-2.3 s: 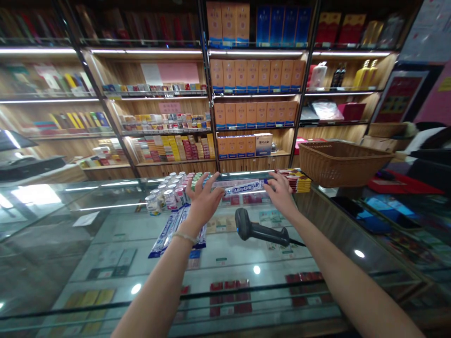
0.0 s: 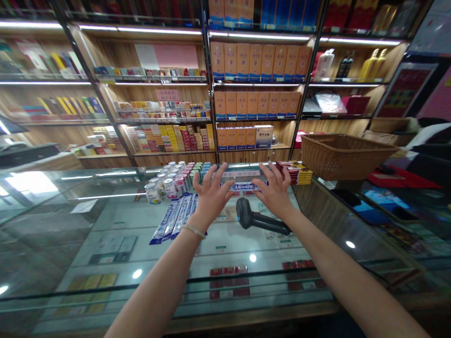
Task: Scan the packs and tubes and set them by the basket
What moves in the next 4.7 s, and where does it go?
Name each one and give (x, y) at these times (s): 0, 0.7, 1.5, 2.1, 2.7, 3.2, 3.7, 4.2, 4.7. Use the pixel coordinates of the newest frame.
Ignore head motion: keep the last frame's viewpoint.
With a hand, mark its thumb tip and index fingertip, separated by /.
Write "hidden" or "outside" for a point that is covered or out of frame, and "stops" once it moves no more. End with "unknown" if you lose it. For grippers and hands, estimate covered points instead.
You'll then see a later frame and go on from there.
long blue and white snack pack: (245, 187) (245, 185) (238, 182) stops
black handheld barcode scanner: (257, 219) (257, 219) (257, 219) (257, 219) (264, 208) (264, 209) (254, 215) (250, 221) (256, 220)
left hand: (232, 191)/(233, 186) (233, 191)/(234, 183) (222, 188)/(223, 182) (218, 189)/(220, 183) (219, 190)/(221, 183) stops
right hand: (255, 190)/(251, 185) (255, 186)/(254, 187) (247, 195)/(254, 167) (251, 229)/(254, 213) (263, 217)/(262, 204) (262, 218)/(263, 209) (255, 224)/(254, 215) (251, 231)/(251, 218) (253, 188)/(249, 176)

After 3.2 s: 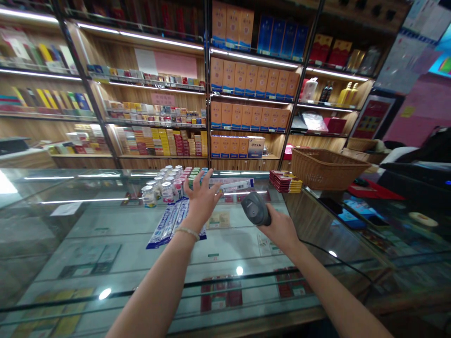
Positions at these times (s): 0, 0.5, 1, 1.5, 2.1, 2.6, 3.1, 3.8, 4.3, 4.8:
long blue and white snack pack: (235, 186) (234, 185) (235, 184) (239, 184) (246, 185) (251, 185) (253, 187) (279, 175) (315, 185) (312, 189)
black handheld barcode scanner: (261, 214) (252, 219) (249, 225) (255, 224) stops
left hand: (219, 193)/(221, 187) (220, 193)/(221, 186) (219, 192)/(221, 187) (222, 193)/(224, 187) (228, 196)/(229, 189) (233, 195)/(232, 186) (232, 194)/(231, 189) (250, 183)/(250, 179) (286, 190)/(287, 186) (286, 196)/(287, 193)
right hand: (260, 222)/(261, 213) (253, 228)/(252, 220) (249, 235)/(249, 223) (252, 193)/(248, 182) (253, 188)/(251, 189) (255, 188)/(254, 188) (252, 195)/(254, 185) (272, 181)/(272, 174) (306, 191)/(306, 185) (305, 196)/(304, 193)

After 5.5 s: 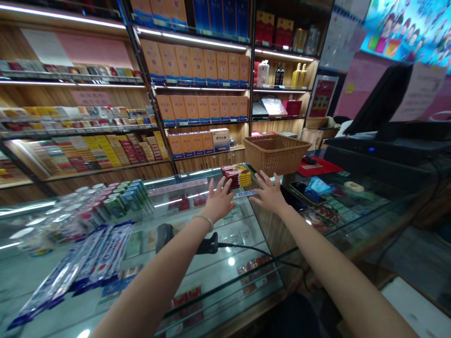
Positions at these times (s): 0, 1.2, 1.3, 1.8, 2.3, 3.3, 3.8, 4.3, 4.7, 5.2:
long blue and white snack pack: (121, 250) (121, 250) (121, 250) (121, 250) (121, 250) (121, 250) (121, 250) (121, 250) (121, 250) (120, 262)
left hand: (235, 204)/(236, 196) (235, 205)/(234, 193) (235, 205)/(235, 190) (227, 205)/(225, 187) (188, 202)/(186, 183) (100, 233)/(97, 213) (89, 246)/(85, 226) (105, 286)/(109, 248) (107, 291)/(116, 257) (108, 290)/(118, 254)
right hand: (250, 198)/(254, 193) (250, 197)/(252, 187) (249, 197)/(249, 184) (248, 198)/(245, 183) (208, 200)/(203, 182) (169, 217)/(168, 198) (146, 219)/(145, 203) (127, 238)/(132, 226) (123, 239)/(130, 234) (127, 227)/(129, 227)

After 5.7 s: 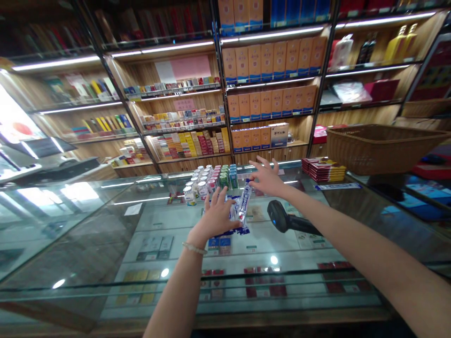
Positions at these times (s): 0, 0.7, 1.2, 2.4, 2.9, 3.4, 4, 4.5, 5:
long blue and white snack pack: (244, 204) (265, 186) (281, 176) (280, 182) (281, 181) (282, 181) (281, 180) (278, 177) (271, 176)
left hand: (239, 226)/(236, 205) (242, 197)/(240, 198) (258, 178)/(255, 179) (268, 189)/(263, 175) (265, 187)/(264, 180) (266, 185)/(262, 187) (265, 187)/(267, 179) (259, 185)/(261, 179) (250, 183)/(253, 177)
right hand: (249, 182)/(251, 185) (279, 178)/(281, 181) (296, 172)/(296, 176) (288, 184)/(288, 178) (287, 185)/(287, 179) (290, 183)/(289, 183) (289, 182)/(287, 182) (288, 179)/(287, 168) (284, 228)/(286, 208)

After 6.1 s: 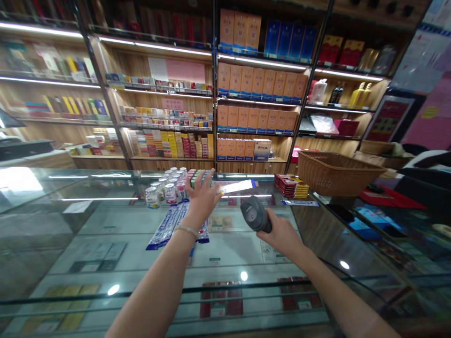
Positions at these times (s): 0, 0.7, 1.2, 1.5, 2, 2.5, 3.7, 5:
long blue and white snack pack: (237, 187) (238, 187) (239, 188) (242, 189) (243, 192) (245, 194) (248, 192) (297, 184)
black handheld barcode scanner: (260, 218) (252, 226) (253, 233) stops
left hand: (219, 194)/(221, 189) (220, 194)/(222, 188) (221, 194)/(223, 189) (224, 196)/(227, 190) (228, 199)/(231, 192) (231, 196)/(229, 199) (234, 197)/(234, 191) (283, 189)/(283, 183)
right hand: (261, 231)/(261, 220) (254, 236)/(254, 224) (248, 228)/(248, 212) (257, 192)/(256, 182) (257, 193)/(254, 190) (257, 192)/(258, 193) (255, 196)/(257, 187) (316, 182)/(314, 182)

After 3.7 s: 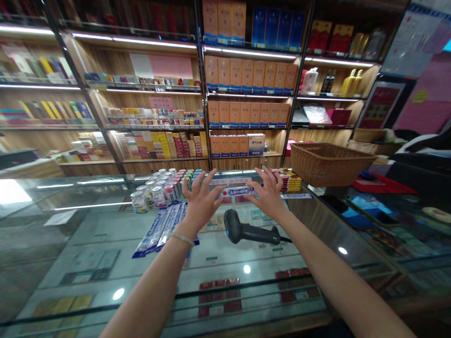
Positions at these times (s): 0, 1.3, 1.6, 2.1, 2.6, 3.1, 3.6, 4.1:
long blue and white snack pack: (238, 191) (289, 178) (301, 183) (297, 191) (298, 192) (299, 192) (296, 190) (294, 193)
left hand: (223, 196)/(224, 190) (274, 185)/(274, 178) (288, 189)/(287, 183) (285, 197)/(284, 191) (285, 198)/(285, 193) (283, 197)/(284, 193) (280, 195)/(279, 194) (279, 194)/(279, 183)
right hand: (246, 194)/(248, 185) (307, 175)/(306, 175) (318, 180)/(316, 178) (312, 190)/(309, 188) (312, 190)/(309, 188) (314, 192)/(310, 193) (312, 195)/(307, 196) (308, 193)/(303, 186)

